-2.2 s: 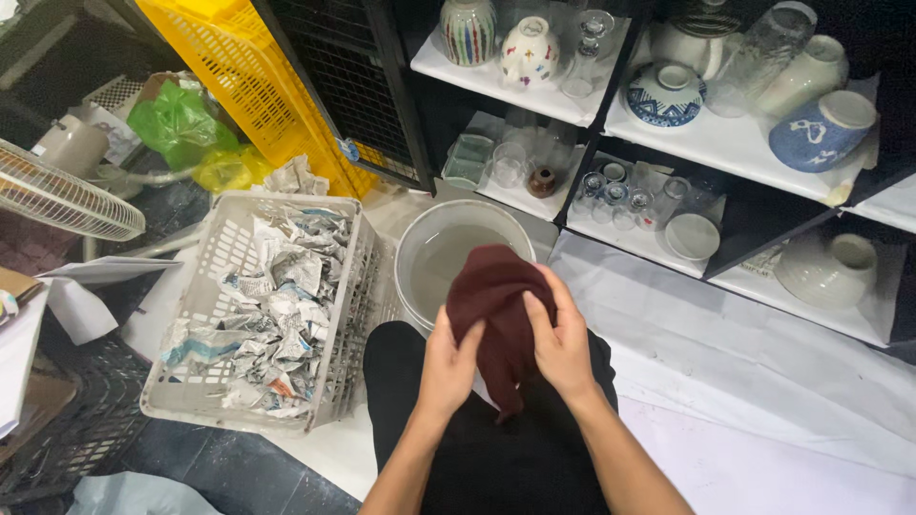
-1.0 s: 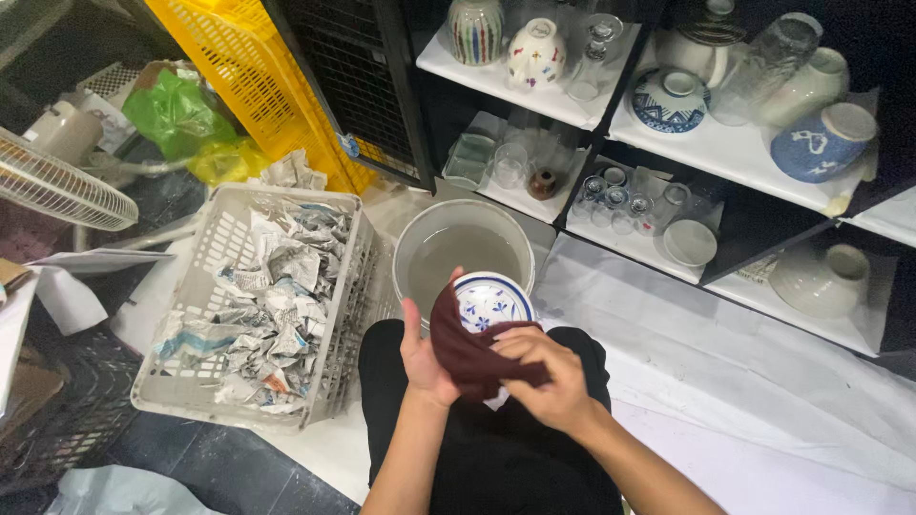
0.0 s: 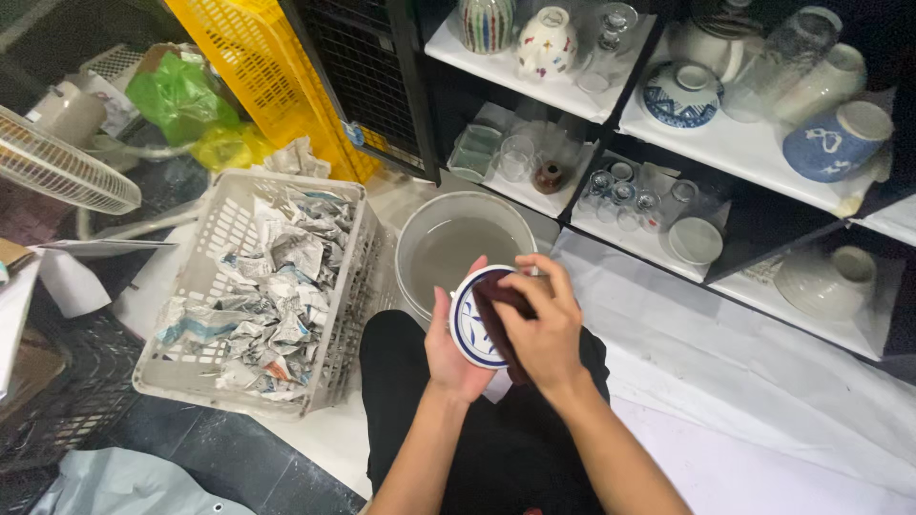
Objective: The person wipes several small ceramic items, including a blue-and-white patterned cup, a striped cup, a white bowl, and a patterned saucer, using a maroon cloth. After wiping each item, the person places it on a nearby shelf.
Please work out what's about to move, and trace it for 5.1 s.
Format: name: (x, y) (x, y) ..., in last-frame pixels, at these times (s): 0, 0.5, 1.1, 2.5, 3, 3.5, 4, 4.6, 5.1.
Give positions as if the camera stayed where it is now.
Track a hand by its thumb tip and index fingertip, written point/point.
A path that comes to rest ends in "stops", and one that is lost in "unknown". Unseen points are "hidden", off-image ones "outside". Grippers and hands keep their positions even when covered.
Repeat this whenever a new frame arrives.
blue-and-white patterned saucer: (484, 316) (473, 317) (465, 319) (466, 323) (472, 319) (474, 329) (471, 333) (473, 333) (468, 328)
maroon cloth: (499, 318) (488, 279) (458, 347) (500, 315) (454, 357) (497, 307) (491, 307) (492, 330) (476, 351)
left hand: (438, 286)/(487, 258) (426, 290)/(471, 259) (413, 285)/(458, 259) (424, 289)/(469, 268) (425, 288)/(469, 265) (432, 293)/(476, 272) (432, 296)/(475, 275) (437, 295)/(479, 276) (424, 294)/(468, 276)
right hand: (497, 297)/(507, 280) (485, 300)/(488, 277) (465, 365)/(462, 349) (502, 336)/(502, 318) (451, 378)/(454, 359) (497, 323)/(503, 305) (487, 321)/(493, 303) (489, 315)/(494, 299) (476, 359)/(478, 344)

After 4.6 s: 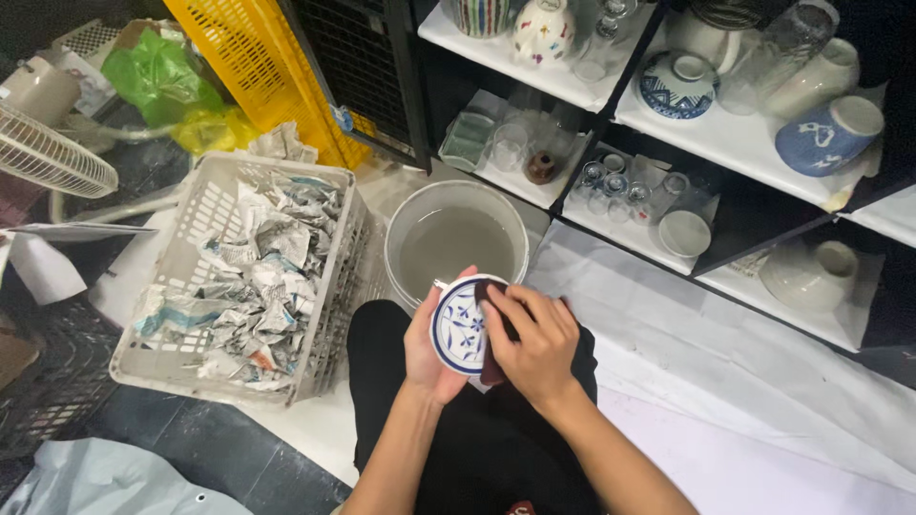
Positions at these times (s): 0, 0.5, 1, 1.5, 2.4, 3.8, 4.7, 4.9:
blue-and-white patterned saucer: (469, 325) (465, 319) (450, 304) (481, 319) (490, 295) (518, 295) (533, 319) (534, 313)
maroon cloth: (490, 322) (473, 343) (462, 336) (523, 355) (499, 351) (538, 349) (552, 374) (532, 376)
left hand: (433, 285)/(475, 267) (420, 285)/(464, 266) (411, 279)/(442, 248) (457, 297)/(468, 274) (450, 294)/(468, 286) (473, 301)/(484, 282) (493, 317)/(498, 303) (495, 315)/(501, 302)
right hand: (486, 306)/(491, 291) (472, 350)/(475, 335) (464, 352)/(467, 327) (513, 298)/(507, 288) (525, 291)/(516, 280) (582, 289)/(548, 274) (574, 294)/(540, 289) (562, 298)/(538, 292)

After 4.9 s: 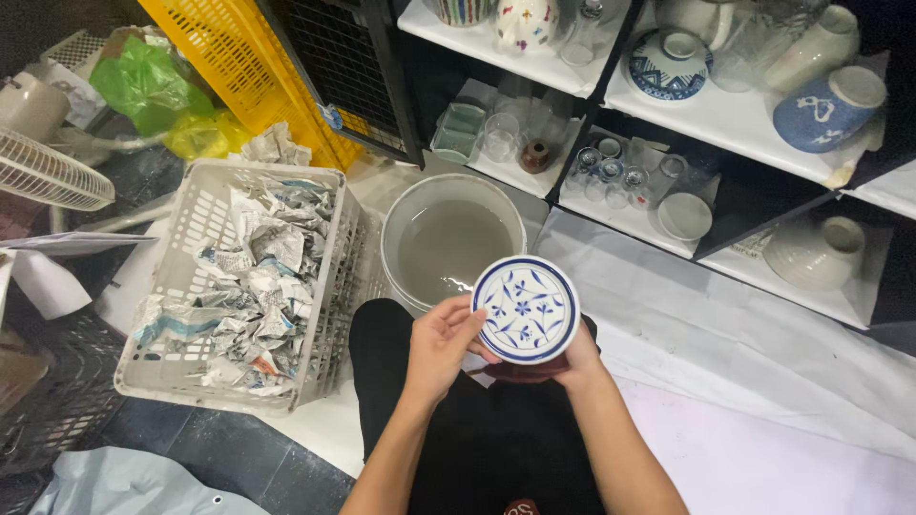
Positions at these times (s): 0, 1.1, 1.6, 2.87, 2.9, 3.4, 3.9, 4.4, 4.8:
blue-and-white patterned saucer: (524, 309) (499, 289) (482, 294) (494, 293) (494, 293) (490, 292) (491, 295) (498, 296) (489, 292)
maroon cloth: (527, 372) (482, 321) (508, 311) (513, 313) (516, 308) (478, 325) (498, 300) (511, 294) (519, 313)
left hand: (484, 315)/(490, 300) (466, 321)/(470, 291) (450, 315)/(452, 285) (461, 314)/(465, 284) (462, 314)/(466, 285) (454, 313)/(459, 285) (463, 313)/(467, 287) (471, 314)/(477, 287) (452, 303)/(456, 279)
right hand: (553, 292)/(529, 288) (478, 319)/(477, 300) (507, 326)/(505, 308) (498, 315)/(504, 297) (503, 309)/(509, 291) (473, 339)/(471, 317) (488, 305)/(494, 283) (496, 294)/(501, 272) (512, 324)/(517, 304)

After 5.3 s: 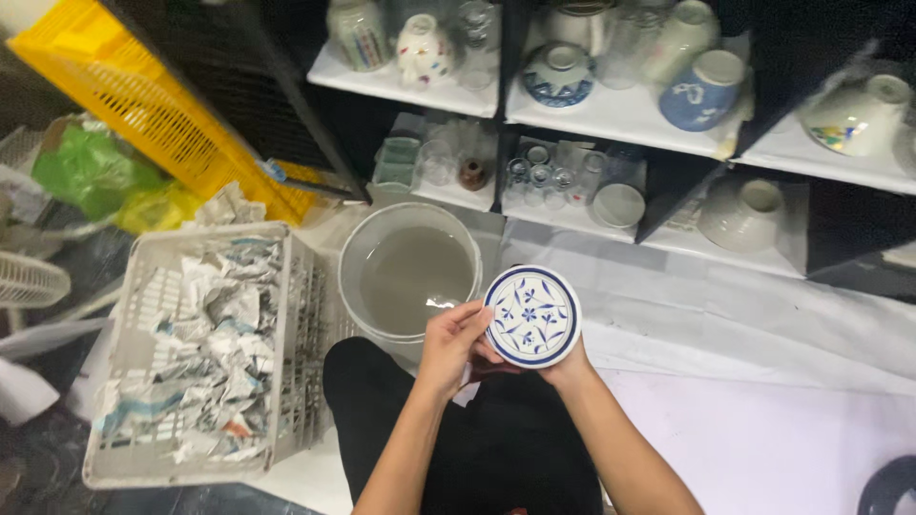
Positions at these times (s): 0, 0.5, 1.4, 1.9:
blue-and-white patterned saucer: (530, 316) (615, 298) (903, 182) (864, 87)
maroon cloth: (518, 370) (614, 373) (847, 278) (821, 178)
left hand: (487, 314)/(497, 305) (574, 293)/(579, 285) (804, 217)/(787, 192) (720, 320)/(719, 298)
right hand: (550, 300)/(523, 296) (673, 329)/(630, 314) outside/(896, 219) (902, 95)/(868, 99)

